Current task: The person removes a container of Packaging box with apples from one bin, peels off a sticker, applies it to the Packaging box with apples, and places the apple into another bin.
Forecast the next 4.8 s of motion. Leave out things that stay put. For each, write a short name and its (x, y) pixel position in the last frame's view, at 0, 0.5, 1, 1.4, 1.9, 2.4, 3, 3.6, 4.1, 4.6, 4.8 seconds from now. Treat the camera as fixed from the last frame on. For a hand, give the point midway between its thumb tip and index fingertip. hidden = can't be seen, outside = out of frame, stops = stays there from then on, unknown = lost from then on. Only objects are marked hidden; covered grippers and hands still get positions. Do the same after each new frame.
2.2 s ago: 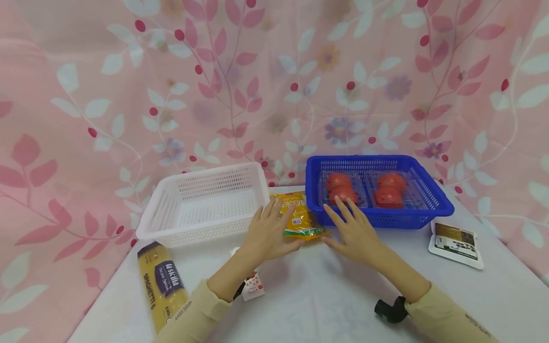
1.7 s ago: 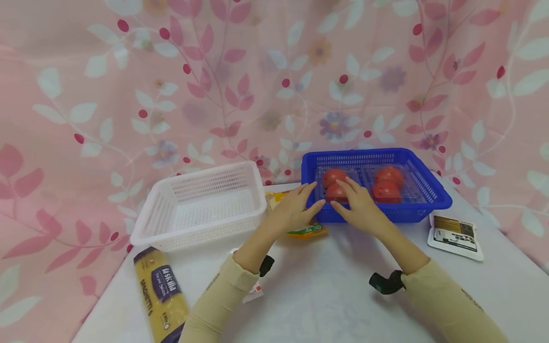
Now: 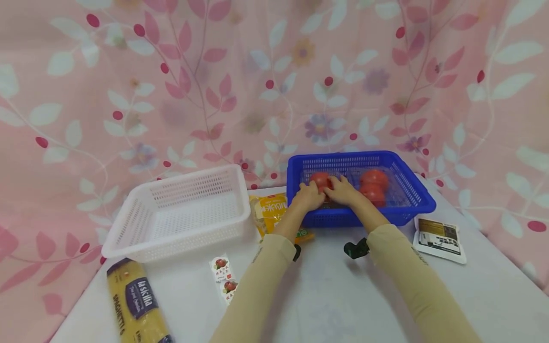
clear plastic box of red apples: (324, 188) (324, 188) (323, 188) (323, 188) (325, 188) (326, 177) (307, 178) (284, 221) (278, 268) (279, 292) (279, 295)
left hand: (315, 188) (317, 187) (317, 186) (318, 189) (320, 192) (318, 173) (300, 177) (278, 239) (270, 294) (272, 321) (274, 324)
right hand: (326, 183) (326, 181) (326, 181) (326, 182) (327, 182) (328, 170) (312, 175) (293, 228) (286, 276) (287, 301) (288, 304)

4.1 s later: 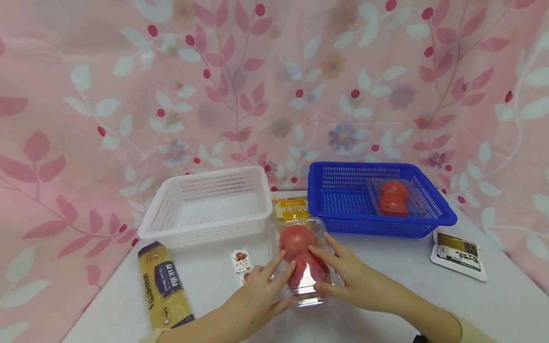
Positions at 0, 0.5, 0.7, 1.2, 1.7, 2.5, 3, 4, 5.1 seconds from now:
clear plastic box of red apples: (303, 260) (302, 283) (302, 286) stops
white sticker backing strip: (244, 269) (244, 269) (244, 269) (244, 269) (244, 269) (244, 269) (254, 275) (249, 271) (278, 261)
fruit label sticker: (241, 260) (241, 260) (241, 260) (241, 260) (241, 260) (241, 260) (244, 261) (245, 258) (290, 245)
left hand: (295, 283) (295, 308) (296, 311) (297, 313) (277, 285) (236, 270) (245, 262) (244, 254) (287, 235)
right hand: (310, 268) (310, 292) (310, 295) (311, 298) (317, 296) (318, 288) (316, 287) (313, 285) (287, 260)

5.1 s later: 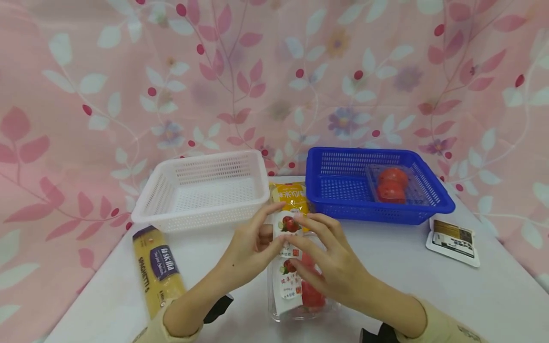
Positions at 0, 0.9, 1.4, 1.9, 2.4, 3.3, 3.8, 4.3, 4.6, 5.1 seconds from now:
white sticker backing strip: (287, 262) (298, 269) (286, 273) (281, 277) (271, 280) (239, 284) (233, 283) (239, 270) stops
fruit label sticker: (289, 233) (294, 241) (298, 244) (300, 244) (304, 233) (304, 237) (301, 247) (300, 253) (299, 254) (300, 262)
left hand: (286, 224) (291, 245) (283, 256) (278, 267) (267, 272) (241, 272) (229, 279) (248, 258) (276, 259) (298, 269)
right hand: (286, 250) (297, 260) (303, 254) (308, 240) (316, 233) (311, 243) (307, 254) (305, 265) (304, 267) (301, 273)

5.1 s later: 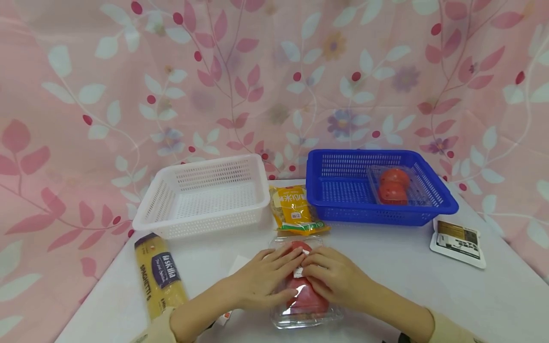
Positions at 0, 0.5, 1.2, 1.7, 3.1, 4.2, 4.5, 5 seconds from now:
left hand: (299, 274) (302, 281) (301, 282) (301, 283) (283, 283) (296, 299) stops
right hand: (302, 278) (298, 291) (295, 307) (298, 317) (317, 282) (308, 290) stops

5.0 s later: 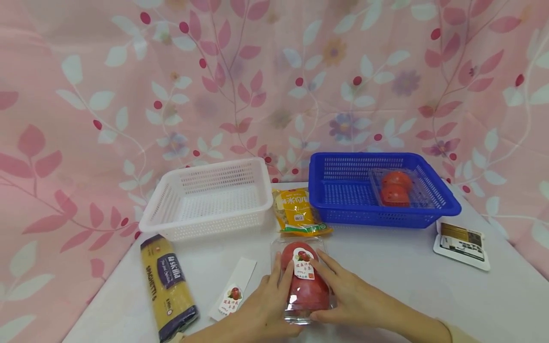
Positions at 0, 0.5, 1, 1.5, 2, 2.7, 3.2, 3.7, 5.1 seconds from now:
clear plastic box of red apples: (305, 279) (300, 275) (289, 257) (272, 233) (252, 206) (233, 186) (215, 183) (200, 191) (197, 204)
fruit label sticker: (304, 263) (299, 259) (287, 241) (271, 218) (249, 192) (230, 171) (213, 167) (199, 176) (196, 196)
left hand: (298, 295) (293, 291) (280, 279) (267, 247) (244, 212) (221, 181) (202, 175) (187, 182) (185, 201)
right hand: (308, 289) (304, 284) (293, 269) (276, 246) (253, 216) (233, 189) (213, 181) (199, 188) (196, 206)

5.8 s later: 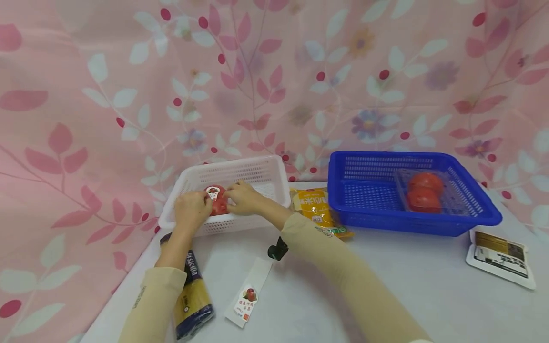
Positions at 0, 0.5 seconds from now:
left hand: (204, 200) (259, 188)
right hand: (223, 203) (268, 191)

